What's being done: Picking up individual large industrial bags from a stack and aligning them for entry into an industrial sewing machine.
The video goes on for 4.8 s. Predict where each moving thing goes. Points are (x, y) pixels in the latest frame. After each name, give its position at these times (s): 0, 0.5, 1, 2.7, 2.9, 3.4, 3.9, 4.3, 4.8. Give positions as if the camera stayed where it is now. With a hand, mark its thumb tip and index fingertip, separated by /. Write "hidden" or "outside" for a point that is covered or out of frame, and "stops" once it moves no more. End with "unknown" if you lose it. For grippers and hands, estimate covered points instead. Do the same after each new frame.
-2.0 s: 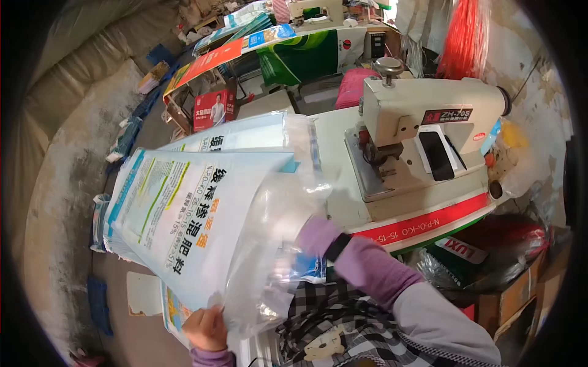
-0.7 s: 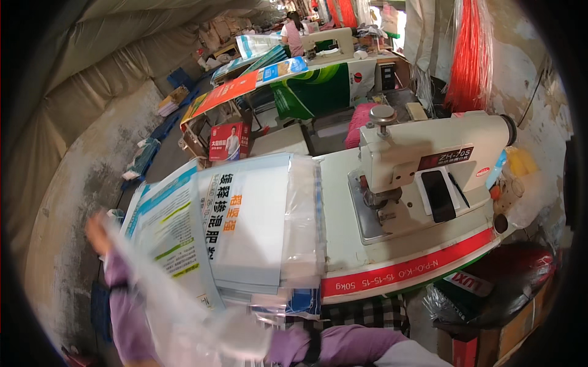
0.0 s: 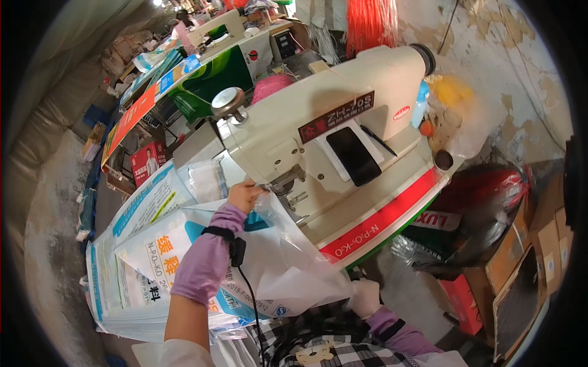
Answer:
white printed fertilizer bag with plastic liner: (207, 257) (200, 241) (200, 243) (193, 228) (196, 232) (203, 242) (200, 264) (193, 244) (199, 271)
left hand: (254, 190)/(267, 188) (313, 305)/(335, 273) (267, 328)/(269, 334) (257, 323)/(258, 305) (300, 312)/(302, 296) (311, 324)/(310, 317) (326, 362)/(342, 349) (82, 264)/(82, 253) (148, 316)/(134, 296)
right hand: (345, 300)/(350, 294) (320, 302)/(319, 287) (263, 268)/(263, 254) (283, 252)/(282, 242) (289, 290)/(280, 279) (300, 254)/(303, 228) (287, 240)/(288, 233) (296, 304)/(299, 295) (308, 321)/(308, 323)

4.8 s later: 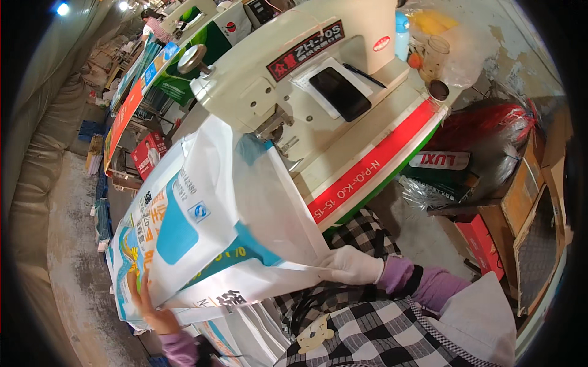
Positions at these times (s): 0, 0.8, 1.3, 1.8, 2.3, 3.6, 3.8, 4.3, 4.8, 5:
white printed fertilizer bag with plastic liner: (202, 234) (166, 254) (172, 217) (152, 261) (139, 313) (222, 354) (204, 343) (172, 363) stops
white printed fertilizer bag with plastic liner: (135, 287) (135, 287) (135, 287) (135, 287) (135, 287) (135, 287) (135, 287) (103, 271) (94, 296) (79, 308)
left hand: (161, 293)/(144, 273) (290, 190)/(283, 171) (176, 299)/(172, 279) (154, 322)/(158, 316) (229, 340)/(236, 333) (290, 362)/(279, 362) (247, 339)/(228, 334) (218, 227)/(217, 227) (182, 253)/(184, 250) (190, 255)/(197, 255)
right hand: (320, 273)/(323, 276) (329, 283)/(330, 286) (309, 251)/(313, 242) (234, 304)/(236, 298) (205, 202)/(194, 192) (263, 288)/(265, 286) (278, 310)/(277, 308) (238, 219)/(240, 216) (239, 224)/(238, 217) (211, 251)/(205, 234)

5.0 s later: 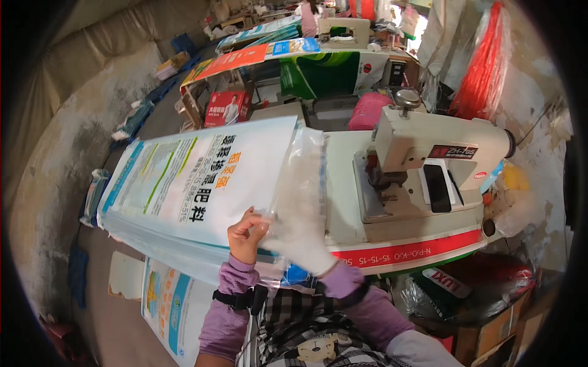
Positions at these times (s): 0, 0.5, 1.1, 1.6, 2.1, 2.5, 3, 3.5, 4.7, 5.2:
white printed fertilizer bag with plastic liner: (202, 179) (203, 176) (206, 190) (197, 221) (197, 228) (159, 257) (259, 209) (260, 209) (279, 176) (277, 188)
left hand: (260, 222)/(264, 227) (256, 220)/(251, 227) (241, 254)/(233, 257) (200, 320)/(204, 316) (196, 328)/(195, 326) (76, 231)/(76, 226) (341, 173)/(352, 173) (352, 174)/(360, 170) (354, 271)/(363, 271) (329, 309)/(331, 291)
right hand: (278, 233)/(285, 216) (268, 236)/(264, 234) (260, 258)/(253, 246) (313, 191)/(324, 175) (305, 202)/(308, 198) (220, 322)/(205, 307) (383, 292)/(384, 283) (375, 297)/(377, 288) (331, 291)/(337, 269) (356, 294)/(364, 269)

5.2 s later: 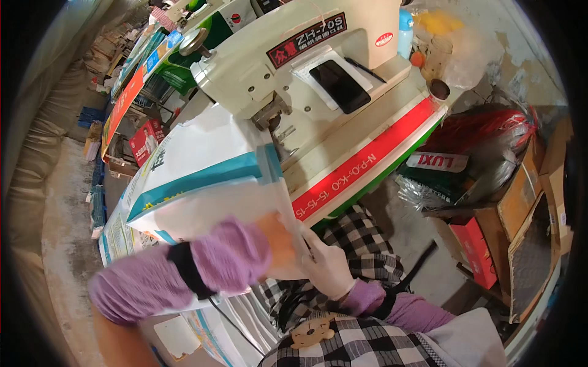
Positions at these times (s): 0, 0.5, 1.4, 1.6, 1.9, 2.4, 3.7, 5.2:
white printed fertilizer bag with plastic liner: (202, 188) (164, 189) (206, 184) (203, 184) (192, 184) (177, 205) (179, 191) (178, 366)
left hand: (283, 285)/(275, 267) (305, 278)/(277, 259) (322, 296)/(328, 286) (124, 149)/(124, 139) (108, 162)/(109, 174) (254, 210)/(252, 175) (167, 286)/(162, 263) outside
right hand: (308, 254)/(301, 224) (259, 171)/(256, 165) (285, 170)/(287, 165) (294, 194)/(298, 189) (280, 212)/(291, 208) (294, 273)/(299, 271) (287, 239)/(289, 231) (204, 304)/(205, 302)

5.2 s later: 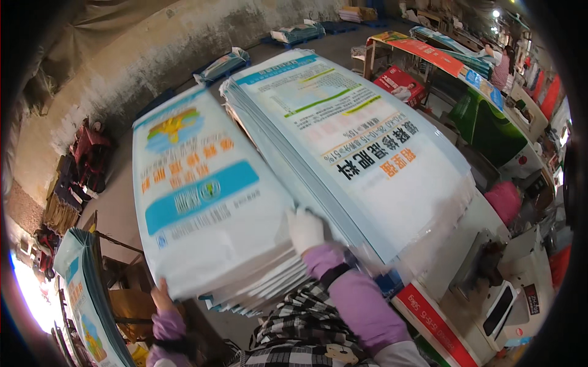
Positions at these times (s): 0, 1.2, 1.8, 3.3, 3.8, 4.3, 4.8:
white printed fertilizer bag with plastic liner: (202, 193) (365, 259) stops
white printed fertilizer bag with plastic liner: (358, 142) (390, 160) (403, 160) (377, 177) (356, 175) (302, 159) (440, 245)
left hand: (167, 278)/(168, 276) (421, 223)/(416, 222) (412, 215)/(407, 217) (275, 256)/(278, 255) (263, 255)/(260, 248) (355, 56)/(359, 56) (466, 243)/(469, 252)
right hand: (299, 217)/(298, 216) (443, 267)/(439, 258) (431, 256)/(437, 256) (459, 232)/(475, 229) (435, 231)/(443, 224) (366, 274)/(361, 260) (387, 360)/(397, 352)

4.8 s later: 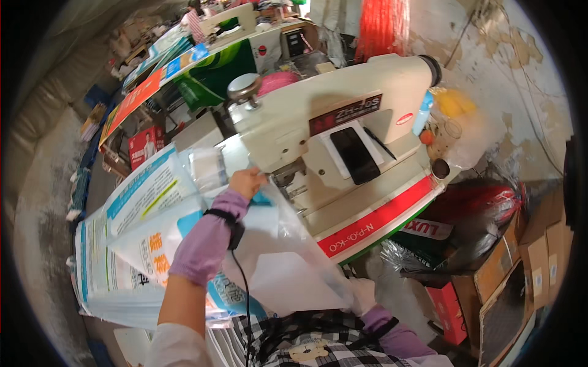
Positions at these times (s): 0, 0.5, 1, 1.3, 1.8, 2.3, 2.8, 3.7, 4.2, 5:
white printed fertilizer bag with plastic liner: (202, 248) (210, 221) (196, 227) (202, 238) (220, 240) (215, 202) (197, 227) (214, 228) (224, 212) (190, 239)
left hand: (250, 182)/(260, 181) (283, 231)/(295, 218) (254, 321)/(247, 317) (271, 306)/(277, 291) (284, 329)/(288, 325) (224, 285)/(236, 282) (272, 322)/(273, 300) (239, 274)/(242, 274) (167, 187)/(174, 174) (91, 226)/(88, 229)
right hand: (345, 296)/(343, 282) (324, 287)/(320, 273) (277, 244)/(278, 232) (279, 262)/(273, 248) (292, 295)/(290, 268) (288, 246)/(286, 225) (295, 271)/(292, 247) (300, 266)/(305, 237) (285, 225)/(288, 228) (280, 324)/(273, 314)

